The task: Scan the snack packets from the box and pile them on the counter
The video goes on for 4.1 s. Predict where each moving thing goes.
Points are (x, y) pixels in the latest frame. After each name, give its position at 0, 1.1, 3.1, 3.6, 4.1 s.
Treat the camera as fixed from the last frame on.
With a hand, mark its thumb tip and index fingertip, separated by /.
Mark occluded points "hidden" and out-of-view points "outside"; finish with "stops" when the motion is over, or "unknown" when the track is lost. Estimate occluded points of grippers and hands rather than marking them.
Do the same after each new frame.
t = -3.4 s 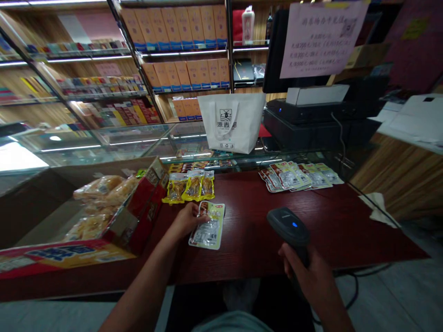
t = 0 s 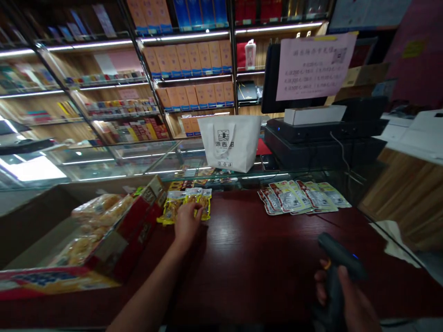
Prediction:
handheld barcode scanner: (339, 267) (296, 263) outside outside (376, 316)
yellow-edged snack pouch: (204, 204) (223, 222) (366, 223) (372, 233) (372, 233)
left hand: (203, 208)/(202, 210) (217, 234)/(210, 236) (373, 229)/(367, 226) unknown
right hand: (338, 267)/(322, 266) (293, 265)/(283, 263) outside outside (377, 321)/(346, 303)

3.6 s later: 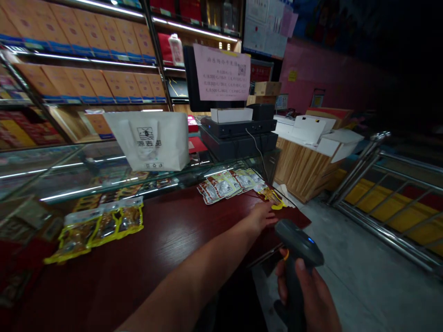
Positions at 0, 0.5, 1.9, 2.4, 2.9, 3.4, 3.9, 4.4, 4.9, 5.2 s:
handheld barcode scanner: (298, 254) (264, 249) (211, 240) (216, 237) (231, 236) (291, 244) (290, 248) (286, 253) (264, 249) (252, 247)
yellow-edged snack pouch: (130, 218) (130, 218) (178, 224) (187, 224) (202, 226) (249, 207) (256, 202) (256, 207) stops
yellow-edged snack pouch: (107, 224) (107, 224) (107, 224) (107, 224) (107, 224) (107, 224) (107, 224) (107, 224) (102, 226) (98, 231)
right hand: (296, 256)/(279, 256) (260, 251)/(253, 252) (201, 250)/(201, 262) (208, 246)/(208, 259) (225, 242)/(222, 253) (285, 244)/(276, 244) (284, 249)/(276, 249) (277, 258)/(272, 261) unknown

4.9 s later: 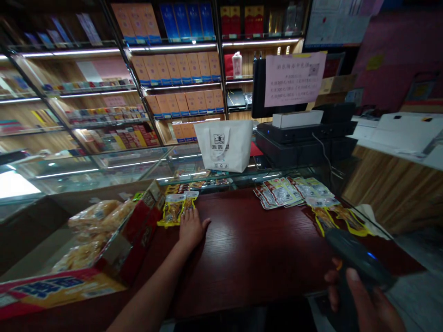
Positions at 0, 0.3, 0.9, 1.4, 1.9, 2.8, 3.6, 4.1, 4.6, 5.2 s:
handheld barcode scanner: (355, 271) (336, 262) (331, 262) (326, 261) (319, 261) (314, 260) (292, 250) (297, 250) (319, 250) (377, 276)
yellow-edged snack pouch: (188, 203) (187, 206) (198, 212) (205, 212) (220, 210) (228, 228) (252, 229) (256, 229) (273, 232) (307, 216)
left hand: (209, 219)/(196, 209) (214, 223)/(201, 211) (215, 230)/(212, 218) (205, 227)/(200, 225) (220, 219)/(211, 214) (228, 229)/(219, 229) (249, 238)/(247, 237) (253, 239)/(250, 238) (273, 240)/(267, 239) (308, 222)/(302, 220)

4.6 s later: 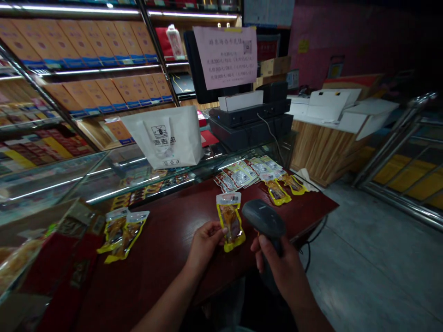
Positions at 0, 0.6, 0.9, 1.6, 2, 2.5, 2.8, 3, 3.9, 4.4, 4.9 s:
handheld barcode scanner: (265, 226) (306, 232) (304, 237) (265, 235) (267, 236) (264, 236) (258, 235) (249, 236) (243, 240) (258, 234) (287, 235)
yellow-edged snack pouch: (230, 221) (261, 195) (260, 199) stops
yellow-edged snack pouch: (129, 235) (129, 235) (129, 235) (153, 231) (163, 239) (175, 235) (184, 232) (193, 234) (197, 232) (211, 228) (240, 208)
left hand: (230, 229)/(227, 229) (263, 200)/(258, 200) (252, 209)/(248, 206) (150, 246)/(145, 243) (166, 248)/(157, 243) unknown
right hand: (260, 235)/(256, 245) (300, 233)/(291, 230) (296, 240)/(290, 238) (258, 238)/(257, 236) (259, 241)/(258, 241) (259, 241)/(257, 249) (252, 241)/(250, 250) (242, 245)/(242, 257) (236, 254)/(236, 268) (253, 242)/(251, 253) (281, 238)/(274, 243)

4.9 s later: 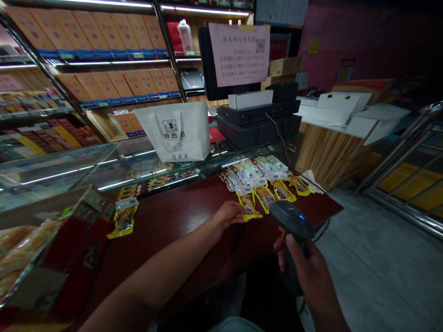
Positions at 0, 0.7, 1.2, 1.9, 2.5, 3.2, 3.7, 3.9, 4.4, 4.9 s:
handheld barcode scanner: (292, 231) (294, 235) (279, 229) (270, 234) (260, 233) (236, 238) (239, 237) (246, 234) (307, 231) (315, 233)
yellow-edged snack pouch: (124, 218) (124, 218) (131, 217) (164, 225) (174, 226) (189, 226) (192, 226) (202, 224) (252, 198) (249, 196)
left hand: (250, 208)/(248, 210) (228, 213)/(225, 218) (154, 223)/(140, 217) (169, 226)/(159, 230) (180, 231)/(176, 231) (193, 232)/(190, 232) (197, 232)/(193, 232) (205, 230)/(201, 231) (254, 202)/(246, 199) (257, 197)/(251, 195)
right hand: (287, 233)/(279, 238) (287, 238)/(282, 240) (272, 235)/(268, 239) (263, 240)/(259, 243) (253, 240)/(250, 243) (228, 252)/(228, 264) (232, 249)/(231, 262) (241, 245)/(240, 258) (300, 231)/(292, 229) (310, 235)/(299, 232)

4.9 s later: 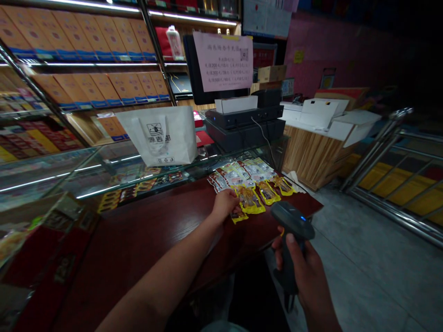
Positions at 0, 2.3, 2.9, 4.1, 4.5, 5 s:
handheld barcode scanner: (292, 231) (220, 241) (217, 243) (180, 210) stops
yellow-edged snack pouch: (233, 199) (252, 202) stops
bread in clear wrapper: hidden outside (104, 232) (143, 209) (148, 207) (147, 207)
left hand: (242, 200)/(237, 198) outside (93, 229)/(111, 224) (140, 213)/(132, 208) (145, 212)/(136, 206) (144, 212)/(135, 206)
right hand: (286, 233)/(279, 231) (213, 248)/(216, 254) (211, 246)/(213, 250) (176, 214)/(181, 219) stops

